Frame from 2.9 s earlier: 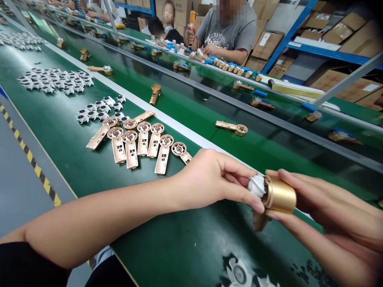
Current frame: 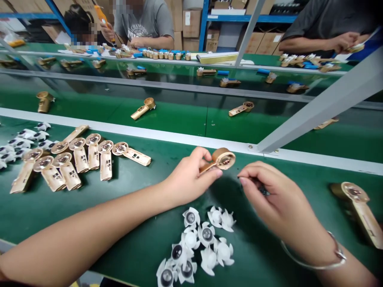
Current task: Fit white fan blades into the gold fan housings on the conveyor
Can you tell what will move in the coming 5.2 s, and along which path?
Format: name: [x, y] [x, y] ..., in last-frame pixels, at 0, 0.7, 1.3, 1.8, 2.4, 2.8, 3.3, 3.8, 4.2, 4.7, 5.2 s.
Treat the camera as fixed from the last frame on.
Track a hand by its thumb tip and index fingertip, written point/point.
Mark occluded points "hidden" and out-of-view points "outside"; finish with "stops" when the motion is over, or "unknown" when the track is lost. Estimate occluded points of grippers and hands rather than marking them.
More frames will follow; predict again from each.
gold fan housing: [218, 161] [207, 149] [226, 171] [197, 156] stops
white fan blade: [215, 216] [215, 216] [215, 216] [215, 216] [211, 196] [214, 180] [209, 183] [238, 187] [239, 191] [228, 188] [146, 157]
left hand: [219, 171]/[211, 162] [209, 161]/[211, 155] [223, 179]/[225, 176] [226, 231]/[221, 205] [209, 195]/[216, 191] [220, 184]/[222, 183] [213, 188]/[219, 182] [248, 202]/[241, 178] [253, 215]/[242, 183] [245, 205]/[229, 178] [156, 172]/[149, 154]
right hand: [242, 181]/[240, 184] [239, 184]/[237, 186] [245, 179]/[241, 180] [245, 182]/[244, 182] [235, 191]/[232, 194] [237, 189]/[234, 193] [238, 185]/[236, 189] [251, 193]/[249, 195] [250, 196]/[247, 199] [249, 209]/[236, 195] unknown

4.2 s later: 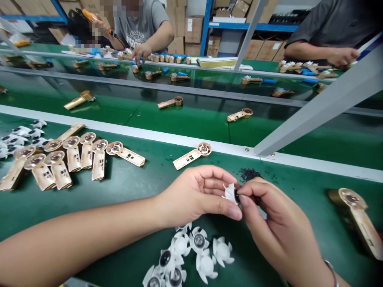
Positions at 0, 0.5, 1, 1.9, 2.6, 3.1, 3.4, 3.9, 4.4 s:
gold fan housing: [239, 115] [239, 115] [239, 115] [121, 121] [109, 135] [121, 110] [126, 115] [89, 104] hidden
white fan blade: [231, 195] [220, 191] [130, 155] [45, 111] [45, 127] [78, 116] [93, 111] [110, 105] hidden
left hand: [244, 220]/[235, 186] [236, 209]/[222, 180] [147, 172]/[142, 153] [67, 120]/[83, 115] [75, 142]/[89, 126] [91, 141]/[90, 112] [14, 145]/[13, 137] outside/[5, 152] [13, 166]/[3, 164]
right hand: [243, 200]/[240, 203] [242, 213]/[228, 198] unknown

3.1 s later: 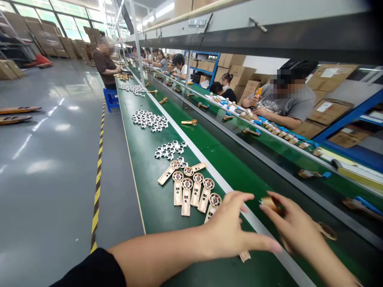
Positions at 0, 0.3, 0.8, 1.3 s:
gold fan housing: [272, 206] [264, 204] [297, 234] hidden
white fan blade: [278, 232] [279, 224] [281, 213] hidden
left hand: [281, 264]/[255, 198] [200, 181]/[198, 172] [187, 176]/[186, 172] [178, 176]/[171, 165]
right hand: [264, 208]/[266, 196] [252, 190]/[253, 187] [284, 205]/[269, 200] [298, 210]/[308, 208]

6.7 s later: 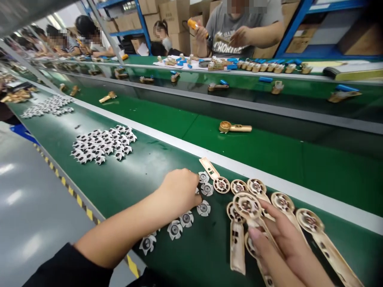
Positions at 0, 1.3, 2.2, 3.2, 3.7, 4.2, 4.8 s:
gold fan housing: hidden [242, 203] [222, 134] stops
gold fan housing: hidden [301, 170] [301, 170] [301, 170] [292, 140] [265, 177] [261, 188]
white fan blade: hidden hidden [204, 189] [204, 189] [258, 201] [272, 204] [264, 206]
left hand: [196, 194]/[192, 192] [241, 213]/[237, 192] [185, 160]/[186, 150] [190, 205]/[194, 158] [299, 149]/[287, 145] [251, 191]/[252, 174] [230, 187]/[255, 176]

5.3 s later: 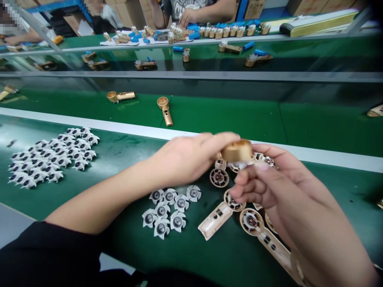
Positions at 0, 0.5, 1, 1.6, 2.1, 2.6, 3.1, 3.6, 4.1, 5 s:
gold fan housing: [236, 151] [102, 102] stops
gold fan housing: [219, 171] [219, 171] [229, 156] [242, 163] [249, 164] [206, 120] [137, 116] stops
gold fan housing: [241, 171] [241, 171] [241, 171] [241, 171] [241, 171] [241, 171] [241, 171] [245, 163] [258, 171] [264, 172]
white fan blade: [193, 193] [193, 193] [232, 185] [240, 181] [246, 181] hidden hidden hidden hidden hidden
white fan blade: [181, 203] [181, 203] [181, 203] [181, 203] [181, 203] [181, 203] [181, 203] [256, 185] [272, 183] [268, 185]
left hand: [208, 151]/[228, 132] [208, 138]/[227, 135] [219, 165]/[219, 152] [224, 171]/[238, 154] [214, 172]/[235, 159] [203, 128]/[206, 112] [230, 175]/[240, 156] [248, 166]/[252, 142] [259, 172]/[271, 152] [259, 174]/[275, 159]
right hand: [248, 166]/[242, 155] [205, 197]/[200, 205] [241, 194]/[241, 193] [248, 184]/[255, 179] [255, 173]/[272, 172] [211, 194]/[204, 193] [193, 208]/[193, 217] [273, 181]/[267, 178] [289, 178]/[284, 173] [285, 183]/[284, 177]

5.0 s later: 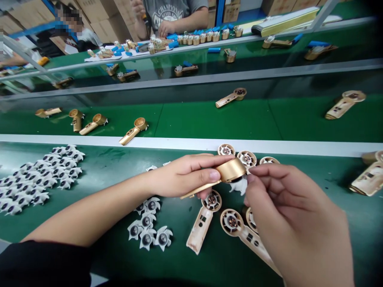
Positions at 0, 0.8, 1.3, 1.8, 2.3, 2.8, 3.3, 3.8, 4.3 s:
gold fan housing: [220, 175] [172, 133] [153, 133] stops
gold fan housing: [203, 220] [203, 220] [206, 212] [200, 186] [200, 189] [213, 183] [196, 150] [148, 124] [148, 124]
gold fan housing: [231, 97] [231, 97] [231, 97] [231, 97] [231, 97] [231, 97] [231, 97] [231, 97] [145, 86]
white fan blade: [163, 238] [163, 238] [163, 238] [221, 200] [227, 191] [225, 195] [203, 156] hidden hidden
left hand: [221, 177]/[240, 159] [171, 135]/[177, 122] [199, 200]/[227, 205] [193, 189]/[211, 159] [212, 195]/[225, 160] [214, 206]/[233, 159] [187, 160]/[206, 126] [163, 101]/[156, 89] [165, 97]/[162, 91]
right hand: [249, 181]/[250, 176] [177, 233]/[174, 241] [163, 248]/[168, 258] [228, 196]/[225, 198] [237, 188]/[234, 185] [235, 190]/[235, 186] [219, 183]/[218, 167] [184, 167]/[175, 166] [179, 164]/[176, 170]

